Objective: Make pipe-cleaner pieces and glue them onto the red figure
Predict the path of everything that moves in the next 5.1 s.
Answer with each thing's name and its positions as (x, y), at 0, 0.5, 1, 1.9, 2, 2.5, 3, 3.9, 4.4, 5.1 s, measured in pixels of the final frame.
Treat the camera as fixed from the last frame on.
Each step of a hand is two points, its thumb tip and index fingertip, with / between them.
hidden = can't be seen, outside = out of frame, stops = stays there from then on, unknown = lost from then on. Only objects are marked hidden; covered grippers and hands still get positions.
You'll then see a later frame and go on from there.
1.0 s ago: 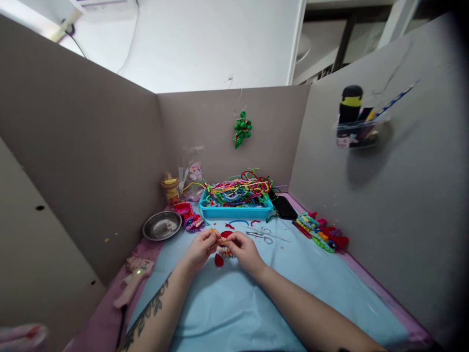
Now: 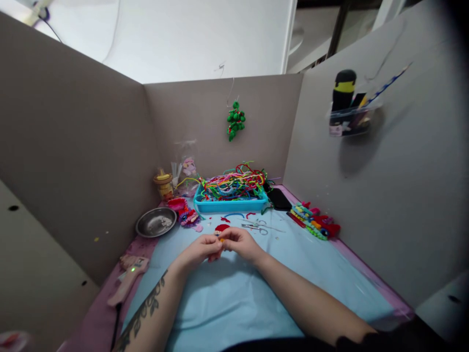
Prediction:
left hand: (224, 245)/(220, 256) (224, 239)/(223, 243) (223, 236)/(221, 240) (219, 238)/(223, 239) (219, 240)/(225, 240) (223, 236)/(221, 239) (221, 244)/(227, 244) (223, 235)/(220, 238) stops
right hand: (222, 243)/(220, 241) (224, 235)/(226, 237) (226, 240)/(221, 239) (225, 238)/(229, 240) (224, 239)/(229, 239) (228, 236)/(224, 239) (223, 239)/(228, 242) (228, 235)/(226, 236) stops

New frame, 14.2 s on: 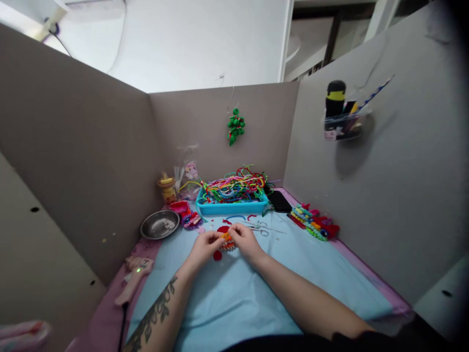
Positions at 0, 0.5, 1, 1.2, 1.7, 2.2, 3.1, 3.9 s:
orange pipe-cleaner loop: (226, 237) (227, 241) (223, 254) (224, 252) (224, 246) (226, 242) stops
red teardrop pipe-cleaner piece: (217, 255) (217, 255) (220, 259) (221, 257) (223, 246) stops
left hand: (225, 239)/(225, 240) (210, 245)/(212, 246) (217, 258)/(220, 253) (219, 256)/(221, 253) (224, 244)/(224, 240) (225, 244)/(228, 238) (226, 244)/(225, 238) (224, 241)/(224, 246)
right hand: (230, 230)/(231, 235) (229, 234)/(232, 239) (224, 245)/(228, 251) (226, 243)/(229, 248) (224, 237)/(226, 243) (226, 233)/(229, 240) stops

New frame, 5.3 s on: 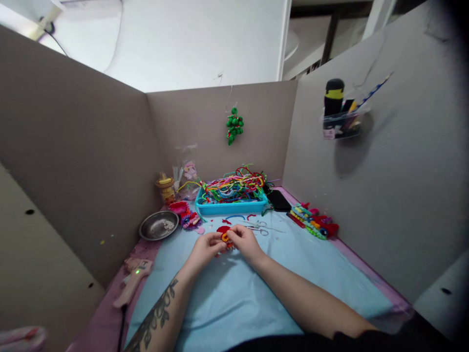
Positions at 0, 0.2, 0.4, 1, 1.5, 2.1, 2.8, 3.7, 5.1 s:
orange pipe-cleaner loop: (225, 238) (224, 236) (225, 237) (226, 238) (224, 239) (224, 238) (224, 237) (225, 237) (219, 269)
red teardrop pipe-cleaner piece: (225, 239) (224, 238) (225, 239) (226, 240) (224, 241) (224, 240) (225, 239) (225, 238) (219, 270)
left hand: (228, 244)/(228, 239) (228, 241)/(228, 245) (227, 239)/(225, 246) (227, 241)/(225, 246) (228, 242)/(225, 248) (227, 241)/(224, 247) (226, 240)/(224, 245) (226, 237)/(226, 247) (198, 238)/(197, 242)
right hand: (228, 232)/(230, 237) (227, 233)/(229, 239) (229, 229)/(229, 236) (228, 232)/(231, 238) (225, 233)/(229, 241) (227, 234)/(228, 240) (228, 230)/(226, 235) (228, 233)/(229, 239) (219, 259)/(221, 259)

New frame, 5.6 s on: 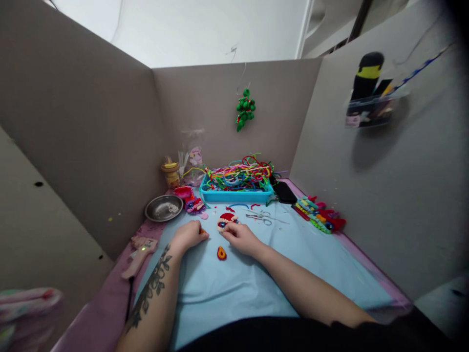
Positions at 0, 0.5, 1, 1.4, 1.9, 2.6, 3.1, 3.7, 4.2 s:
orange pipe-cleaner loop: (204, 234) (220, 231) (225, 223) (225, 223) (224, 222) (225, 221) stops
left hand: (208, 235)/(200, 234) (222, 236)/(223, 219) (226, 225)/(223, 220) (225, 222)/(222, 220) (226, 224)/(224, 223) (226, 223)/(225, 228) (225, 222)/(225, 229) (222, 219)/(222, 226) (227, 223)/(226, 220)
right hand: (224, 234)/(226, 239) (224, 231)/(222, 230) (228, 220)/(230, 223) (230, 223)/(227, 223) (227, 221)/(229, 226) (229, 222)/(229, 226) (232, 220)/(232, 227) (231, 215)/(229, 216) (232, 218)/(232, 223)

